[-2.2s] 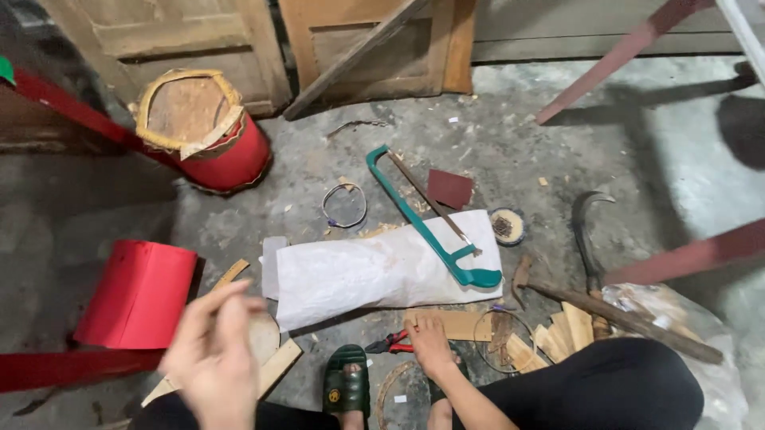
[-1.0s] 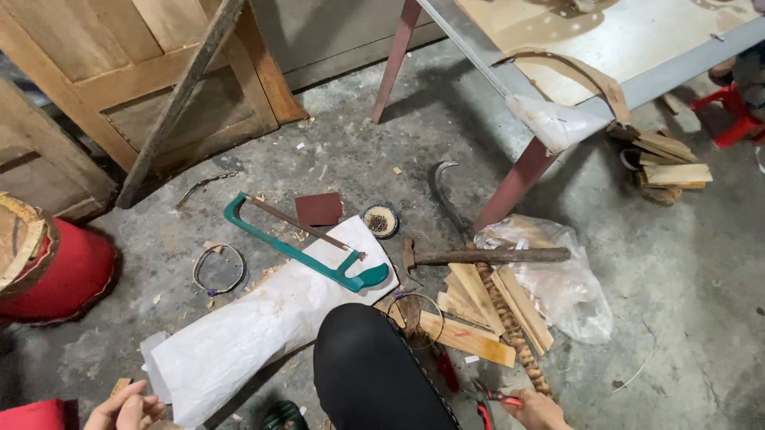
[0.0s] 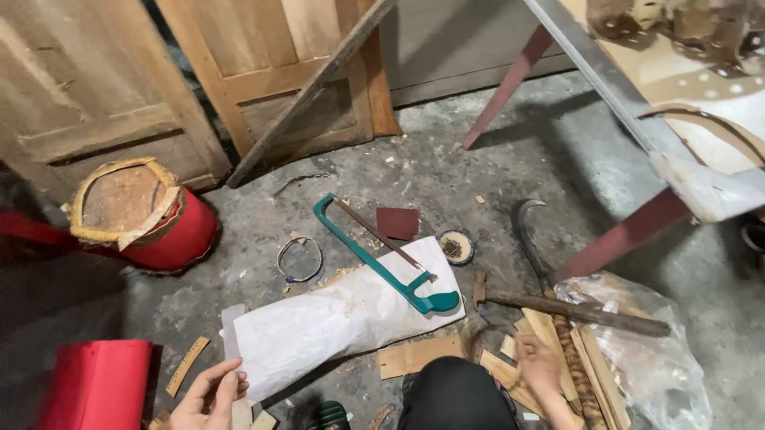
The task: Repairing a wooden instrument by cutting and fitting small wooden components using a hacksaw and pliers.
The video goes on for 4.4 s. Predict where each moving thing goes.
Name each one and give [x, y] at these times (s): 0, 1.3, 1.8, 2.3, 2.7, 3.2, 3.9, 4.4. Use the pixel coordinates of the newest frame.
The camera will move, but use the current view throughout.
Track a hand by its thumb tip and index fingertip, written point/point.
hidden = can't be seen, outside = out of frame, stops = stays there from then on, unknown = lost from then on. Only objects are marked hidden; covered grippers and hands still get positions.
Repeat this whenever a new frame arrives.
green bamboo ring with purple tie: [497, 348] [332, 283] [313, 252] [317, 249] [306, 250] [347, 312] [333, 289] [333, 289]
pale wooden slat with a knot: [263, 422] [263, 422] [263, 422] [263, 422] [263, 422] [263, 422] outside [266, 404]
left hand: [230, 372]/[236, 362] outside outside/[240, 424] [327, 276]/[323, 275] [309, 272]/[312, 270] [321, 372]/[312, 353] outside [253, 419]/[260, 410]
right hand: [514, 340]/[512, 342] [367, 303]/[375, 291] [373, 309]/[368, 306] [351, 323]/[348, 325] [361, 315]/[357, 319] [363, 317]/[368, 310] [379, 320]/[381, 315] [346, 319]/[344, 314]

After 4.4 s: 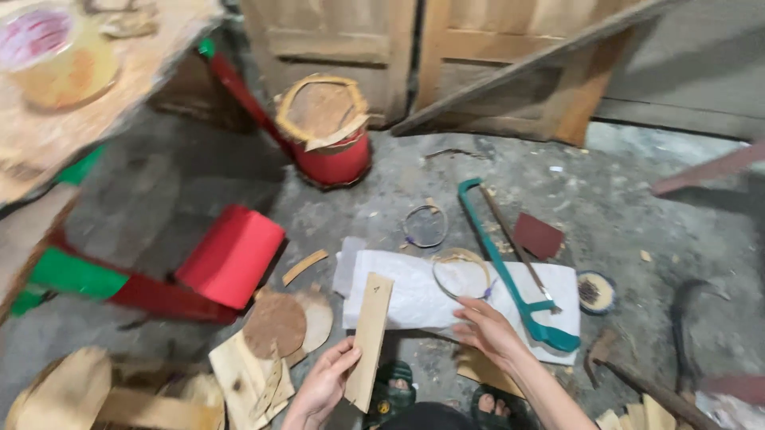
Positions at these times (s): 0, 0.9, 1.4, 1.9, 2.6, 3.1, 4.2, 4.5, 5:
pale wooden slat with a knot: [368, 340] [522, 286] [554, 298] [565, 285] [583, 289] [571, 284] [540, 248] [520, 260] [512, 280]
left hand: [358, 348]/[364, 343] [429, 312]/[432, 299] [440, 313]/[445, 301] [476, 310]/[481, 302] [494, 313]/[497, 308] [504, 296]/[505, 294] [450, 239]/[450, 219] [428, 241]/[435, 225] [435, 242]/[444, 242]
right hand: [468, 308]/[464, 302] [489, 279]/[489, 251] [504, 283]/[511, 252] [507, 282]/[513, 256] [521, 276]/[526, 257] [523, 259]/[529, 241] [500, 311]/[498, 297] [492, 323]/[498, 298] [478, 343]/[497, 325]

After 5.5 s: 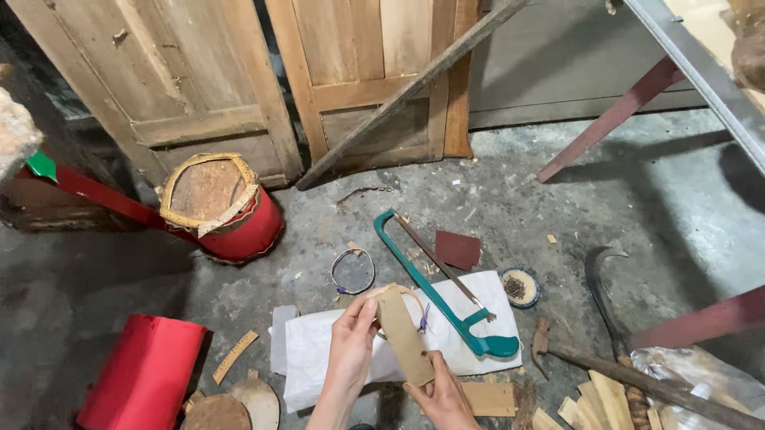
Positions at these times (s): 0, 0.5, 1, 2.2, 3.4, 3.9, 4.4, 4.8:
green bamboo ring with purple tie: [404, 309] [404, 309] [404, 309] [389, 279] [392, 292] [401, 306] [397, 284] [388, 281]
pale wooden slat with a knot: [404, 334] [402, 341] [386, 343] [395, 366] [396, 370] [395, 377] [391, 379] [388, 371]
left hand: [372, 301]/[381, 291] [384, 309]/[388, 294] [368, 309]/[365, 293] [384, 329]/[387, 319] [389, 330]/[392, 324] [386, 334]/[389, 322] [381, 339]/[381, 338] [380, 333]/[374, 330]
right hand: [404, 382]/[419, 357] [397, 396]/[408, 363] [403, 371]/[403, 362] [413, 324]/[402, 313] [428, 334]/[410, 310] [425, 335]/[409, 316] [418, 333]/[406, 321] [414, 329]/[403, 317]

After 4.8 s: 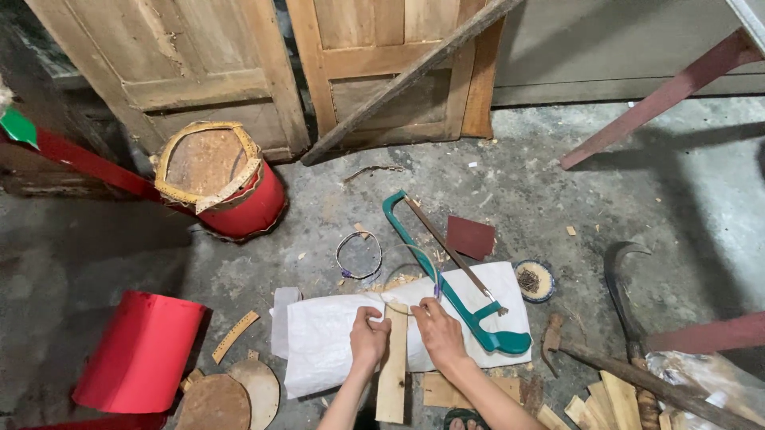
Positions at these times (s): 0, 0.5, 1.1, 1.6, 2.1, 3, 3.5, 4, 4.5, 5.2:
green bamboo ring with purple tie: [405, 281] [397, 285] [391, 321] [395, 297] [402, 302] [402, 300] [403, 315] [400, 299] [397, 292] [399, 292]
pale wooden slat with a knot: [393, 363] [386, 362] [385, 362] [386, 359] [408, 360] [408, 360] [408, 359] [408, 359] stops
left hand: [386, 324]/[380, 320] [387, 315]/[382, 317] [379, 309]/[378, 314] [381, 302]/[382, 308] [386, 302]/[388, 304] [389, 310]/[390, 302] [394, 306]/[395, 302] [392, 306]/[392, 302] [392, 307]/[391, 303] [400, 323]/[390, 311]
right hand: [423, 321]/[412, 309] [419, 328]/[411, 301] [411, 363]/[392, 327] [385, 368]/[401, 385] [414, 362]/[421, 370] [415, 363]/[422, 374] [415, 365]/[420, 377] [415, 366]/[422, 377] [418, 345]/[422, 351] [436, 298]/[430, 289]

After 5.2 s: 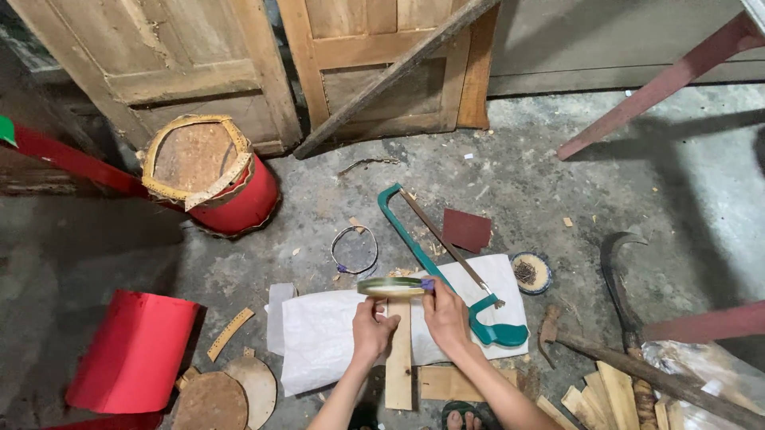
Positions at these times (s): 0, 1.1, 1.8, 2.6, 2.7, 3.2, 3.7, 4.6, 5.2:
green bamboo ring with purple tie: [396, 287] [389, 303] [392, 311] [391, 291] [394, 295] [403, 307] [406, 301] [402, 292] [395, 283]
left hand: [397, 317]/[387, 305] [392, 312]/[385, 319] [381, 302]/[383, 313] stops
right hand: [432, 292]/[426, 282] [433, 305]/[426, 291] [422, 326]/[430, 297] [396, 353]/[402, 304] [395, 352]/[402, 305] [394, 353]/[403, 317] [395, 353]/[401, 314] [400, 351]/[405, 308] [397, 360]/[412, 310]

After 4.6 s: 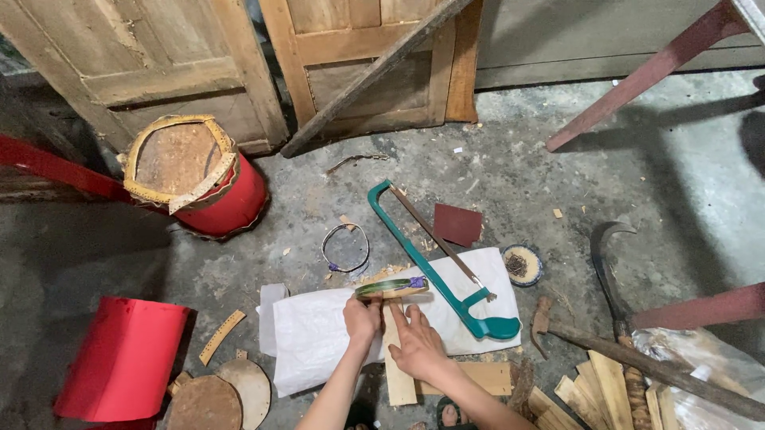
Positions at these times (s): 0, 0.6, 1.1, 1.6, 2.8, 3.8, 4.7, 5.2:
green bamboo ring with purple tie: [392, 288] [384, 279] [337, 279] [349, 275] [350, 273] [316, 318] stops
pale wooden slat with a knot: [397, 352] [398, 342] [403, 344] [406, 350] [411, 351] [405, 348] [392, 337] [379, 311]
left hand: [378, 294]/[373, 295] [373, 294]/[378, 290] [348, 290]/[350, 284] [365, 288]/[367, 283] [364, 298]/[366, 294] [330, 337]/[338, 345] [383, 308]/[385, 298] [359, 286]/[354, 272]
right hand: [390, 347]/[394, 304] [386, 356]/[400, 305] [402, 344]/[388, 317] [403, 347]/[390, 322] [405, 337]/[396, 328] [401, 337]/[402, 321] [392, 349]/[394, 329] [396, 349]/[392, 336]

